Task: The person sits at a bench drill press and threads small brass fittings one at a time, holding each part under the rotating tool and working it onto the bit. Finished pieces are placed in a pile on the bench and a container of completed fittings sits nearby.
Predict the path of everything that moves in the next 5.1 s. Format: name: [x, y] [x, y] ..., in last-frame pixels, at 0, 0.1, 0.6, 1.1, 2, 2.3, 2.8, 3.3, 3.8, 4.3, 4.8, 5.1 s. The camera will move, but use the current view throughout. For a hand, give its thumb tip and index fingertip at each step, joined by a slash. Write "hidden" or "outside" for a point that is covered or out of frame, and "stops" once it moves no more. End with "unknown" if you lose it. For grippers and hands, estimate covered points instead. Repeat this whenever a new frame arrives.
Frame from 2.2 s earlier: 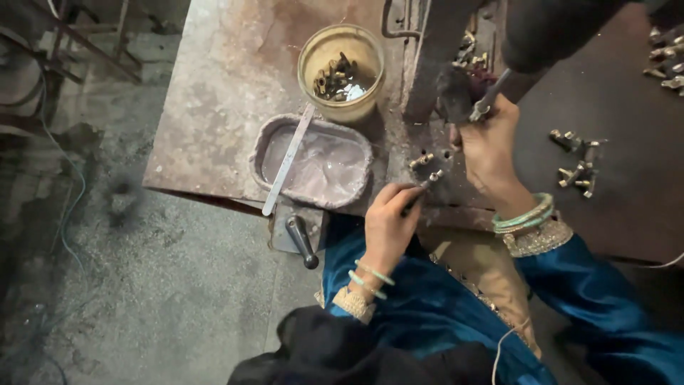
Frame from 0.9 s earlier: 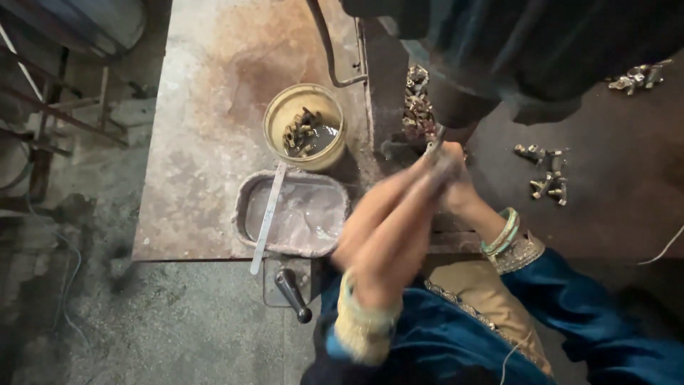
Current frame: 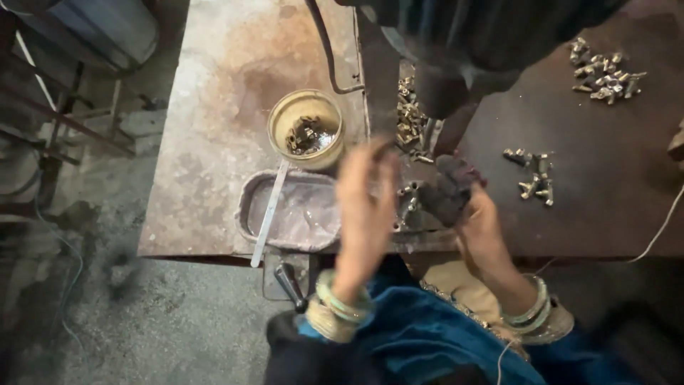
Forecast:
small brass valve fitting: [410, 209] [410, 209] [410, 209] [410, 209] [428, 144] [440, 141] [410, 150] [427, 134] [424, 138] [435, 151] [431, 157] [425, 149]
left hand: [383, 155]/[380, 138] [399, 176]/[417, 183] [390, 240]/[404, 280] [404, 191]/[405, 170] [429, 162]/[413, 139] [433, 189]/[427, 175] [492, 182]/[505, 163] [449, 213]/[453, 205] [493, 220]/[490, 200] [327, 226]/[329, 219] [336, 226]/[336, 217] [394, 246]/[392, 237]
right hand: [436, 210]/[439, 175] [429, 227]/[435, 190] [432, 271]/[421, 262] [463, 213]/[470, 187] [431, 176]/[424, 162] [442, 172]/[439, 166] [441, 193]/[437, 164] [443, 173]/[441, 141] [454, 172]/[444, 141] [444, 177]/[446, 155] [449, 172]/[442, 160] [440, 181]/[442, 157]

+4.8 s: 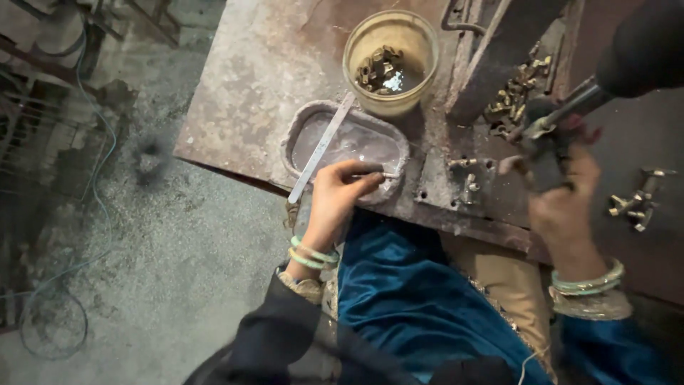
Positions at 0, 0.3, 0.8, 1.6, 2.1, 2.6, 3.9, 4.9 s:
small brass valve fitting: [539, 127] [530, 115] [532, 106] [524, 105] [484, 137] [391, 56] hidden hidden
small brass valve fitting: [470, 188] [470, 188] [461, 172] [440, 169] hidden hidden [484, 111] [505, 105]
small brass valve fitting: hidden hidden hidden hidden hidden hidden [626, 166] [462, 176]
left hand: [377, 179]/[378, 169] [438, 216]/[437, 205] [450, 192]/[441, 189] [444, 181]/[434, 155] [444, 154]/[458, 129] [408, 120]/[400, 95] [601, 189]/[597, 163] [498, 229]/[507, 223]
right hand: [534, 147]/[531, 131] [518, 156]/[531, 127] [519, 141]/[524, 111] [508, 141]/[502, 116] [485, 169]/[477, 149] [495, 197]/[469, 167] [502, 156]/[517, 124] [511, 160]/[524, 124]

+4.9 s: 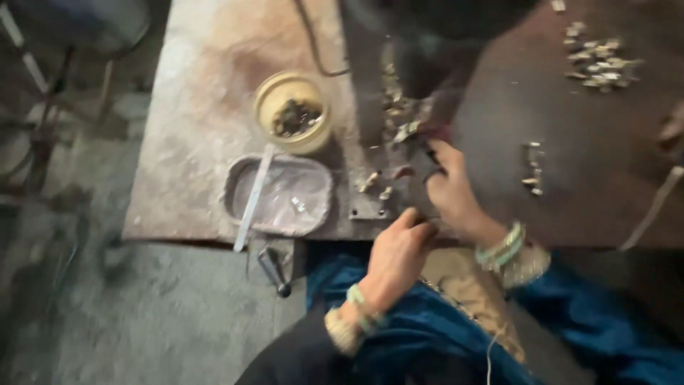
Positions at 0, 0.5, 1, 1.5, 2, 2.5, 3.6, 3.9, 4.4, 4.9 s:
small brass valve fitting: [406, 133] [411, 138] [401, 140] [399, 139] [396, 137] [396, 135] [394, 136] [384, 157] [275, 116] hidden
small brass valve fitting: [386, 194] [386, 194] [386, 194] [386, 194] [386, 194] [381, 192] [354, 178] [350, 169] [343, 157] [393, 146]
left hand: [424, 233]/[429, 226] [311, 219]/[315, 213] [330, 227]/[330, 218] [373, 224]/[368, 214] [376, 219]/[368, 213] [375, 226]/[368, 213] [361, 190]/[348, 167] [360, 182]/[370, 152] [332, 175]/[325, 159] [387, 165]/[378, 144]
right hand: [426, 174]/[425, 144] [433, 182]/[440, 156] [423, 182]/[421, 162] [413, 174]/[419, 147] [403, 156]/[395, 142] [404, 157]/[395, 139] [411, 169]/[397, 151] [416, 184]/[404, 169] [426, 220]/[401, 202] [411, 183]/[392, 159]

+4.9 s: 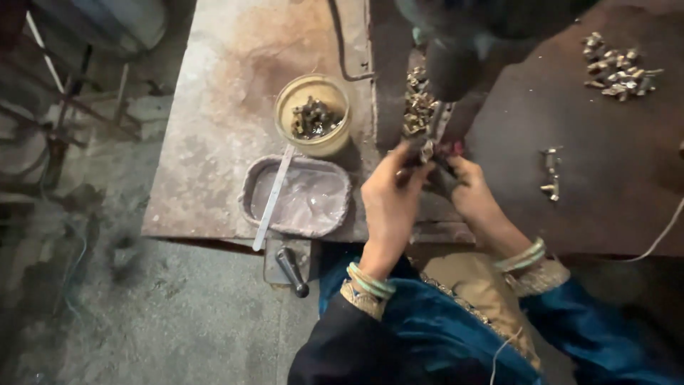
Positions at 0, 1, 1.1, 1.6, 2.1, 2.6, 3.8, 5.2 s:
small brass valve fitting: [427, 150] [428, 143] [428, 143] [439, 143] [445, 136] [442, 144] [427, 140] hidden
small brass valve fitting: [552, 189] [537, 199] [515, 200] [415, 204] [415, 204] [415, 204] [415, 204] hidden
left hand: [426, 169]/[417, 147] [537, 210]/[525, 197] [491, 227]/[489, 219] [467, 190]/[472, 175] [426, 243]/[426, 234] [337, 220]/[341, 213] [390, 206]/[385, 188] [378, 188]/[377, 174]
right hand: [441, 188]/[423, 162] [444, 185]/[441, 160] [441, 170]/[430, 151] [456, 169]/[442, 148] [460, 182]/[452, 158] [448, 166]/[441, 147] [438, 163]/[424, 151] [453, 226]/[427, 200]

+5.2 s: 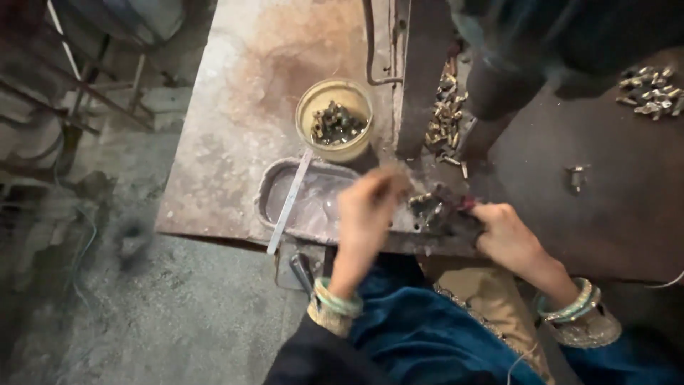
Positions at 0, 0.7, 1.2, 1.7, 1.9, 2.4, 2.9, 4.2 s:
small brass valve fitting: hidden [445, 142] [424, 168] [438, 154] [432, 148] [449, 150] [472, 156] [460, 141]
small brass valve fitting: [576, 176] [576, 176] [576, 176] [495, 226] [477, 225] [432, 224] [432, 224] [437, 209]
left hand: [406, 192]/[406, 177] [447, 161]/[422, 129] [545, 213]/[544, 199] [495, 233]/[488, 212] [431, 222]/[437, 204] [494, 250]/[492, 235] [343, 230]/[348, 221] [421, 234]/[421, 223]
right hand: [476, 234]/[450, 206] [452, 176]/[447, 155] [477, 191]/[473, 161] [469, 165]/[452, 149] [460, 162]/[445, 144] [478, 184]/[461, 158] [472, 195]/[463, 174] [464, 171]/[456, 151]

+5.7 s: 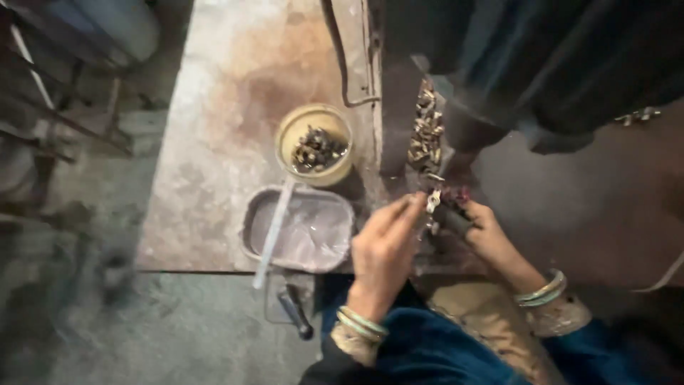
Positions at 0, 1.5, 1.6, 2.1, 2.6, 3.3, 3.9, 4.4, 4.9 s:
bunch of brass fittings: [638, 115] [638, 75] [626, 85] [520, 192] [486, 201] stops
left hand: [412, 217]/[424, 187] [461, 289]/[472, 283] [469, 287]/[481, 279] [554, 252]/[531, 189] [598, 203]/[576, 142] outside [560, 157]/[561, 143] [499, 259]/[499, 241] [408, 274]/[391, 251]
right hand: [450, 213]/[444, 191] [630, 68]/[643, 55] [631, 77]/[639, 64] [532, 180]/[543, 167] [625, 132]/[648, 118] [619, 146]/[639, 134] [625, 139]/[651, 123] [557, 221]/[557, 205] [450, 239]/[431, 213]

